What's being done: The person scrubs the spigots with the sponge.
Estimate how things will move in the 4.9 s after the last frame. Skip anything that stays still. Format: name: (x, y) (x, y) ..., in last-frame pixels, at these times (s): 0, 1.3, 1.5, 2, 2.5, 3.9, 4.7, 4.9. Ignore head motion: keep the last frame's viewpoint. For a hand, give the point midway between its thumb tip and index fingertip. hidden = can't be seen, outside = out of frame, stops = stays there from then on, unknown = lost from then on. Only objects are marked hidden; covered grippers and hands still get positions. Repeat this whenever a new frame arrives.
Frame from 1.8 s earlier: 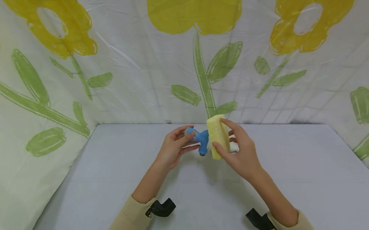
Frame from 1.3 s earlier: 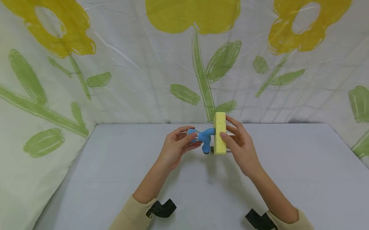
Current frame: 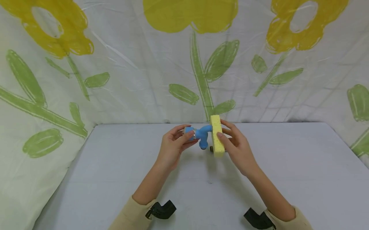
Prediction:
blue spigot: (201, 134) (195, 130) (197, 130) (197, 129) (193, 127) (190, 123) stops
yellow sponge: (217, 135) (209, 140) (211, 139) (212, 139) (212, 144) (214, 149) stops
left hand: (190, 129) (186, 127) (186, 127) (186, 127) (182, 124) (175, 122) (173, 120) (173, 120)
right hand: (216, 126) (208, 137) (210, 136) (210, 136) (210, 141) (211, 150) stops

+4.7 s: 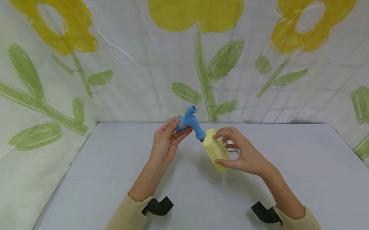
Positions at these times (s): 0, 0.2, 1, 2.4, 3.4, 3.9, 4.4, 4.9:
blue spigot: (191, 121) (191, 121) (189, 122) (201, 137) (203, 135) (207, 144) stops
yellow sponge: (216, 149) (217, 149) (219, 145) (215, 143) (214, 140) (216, 137) (220, 134) (219, 135)
left hand: (176, 119) (177, 119) (178, 115) (194, 130) (197, 133) (201, 133) stops
right hand: (212, 150) (213, 148) (215, 137) (210, 137) (211, 135) (215, 131) (219, 128) (219, 129)

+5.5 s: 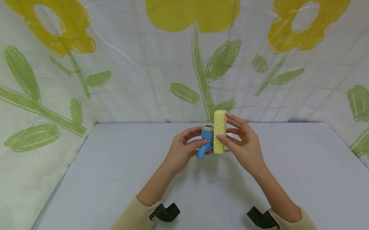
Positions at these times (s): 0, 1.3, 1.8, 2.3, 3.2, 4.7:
blue spigot: (207, 145) (213, 148) (215, 149) (213, 149) (212, 145) (205, 147)
yellow sponge: (220, 132) (227, 128) (227, 128) (229, 132) (234, 137) (235, 148)
left hand: (203, 136) (205, 141) (205, 144) (206, 145) (202, 142) (199, 140)
right hand: (220, 126) (228, 122) (229, 121) (229, 122) (232, 127) (229, 139)

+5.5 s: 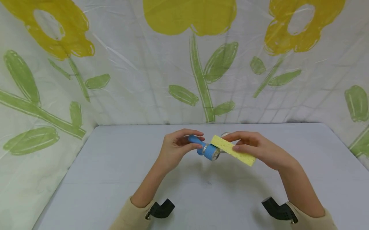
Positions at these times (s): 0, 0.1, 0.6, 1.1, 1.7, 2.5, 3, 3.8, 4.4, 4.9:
blue spigot: (205, 148) (205, 148) (202, 148) (198, 150) (196, 149) (197, 146) (197, 145) (200, 146) (195, 143) (197, 146)
yellow sponge: (232, 150) (233, 150) (229, 149) (228, 148) (227, 147) (226, 147) (224, 143) (227, 139) (221, 140) (222, 139)
left hand: (199, 141) (199, 141) (198, 141) (198, 141) (197, 140) (194, 137) (192, 135) (194, 137) (188, 134) (195, 135)
right hand: (226, 144) (225, 144) (223, 145) (219, 153) (217, 154) (218, 157) (218, 153) (222, 133) (221, 144) (219, 135)

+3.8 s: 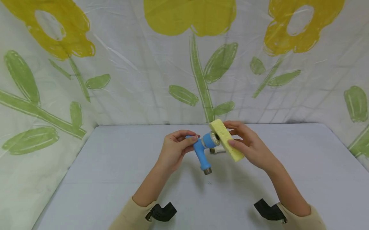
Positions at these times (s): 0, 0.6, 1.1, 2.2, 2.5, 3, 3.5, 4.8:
blue spigot: (199, 146) (194, 143) (197, 145) (196, 144) (194, 144) (193, 143) (193, 137) (181, 136)
yellow sponge: (227, 139) (220, 140) (222, 139) (221, 136) (220, 139) (218, 142) (223, 141) (261, 139)
left hand: (194, 136) (188, 134) (195, 135) (193, 135) (190, 135) (188, 134) (188, 133) (184, 139)
right hand: (222, 133) (220, 144) (218, 135) (219, 133) (217, 133) (212, 136) (219, 135) (257, 135)

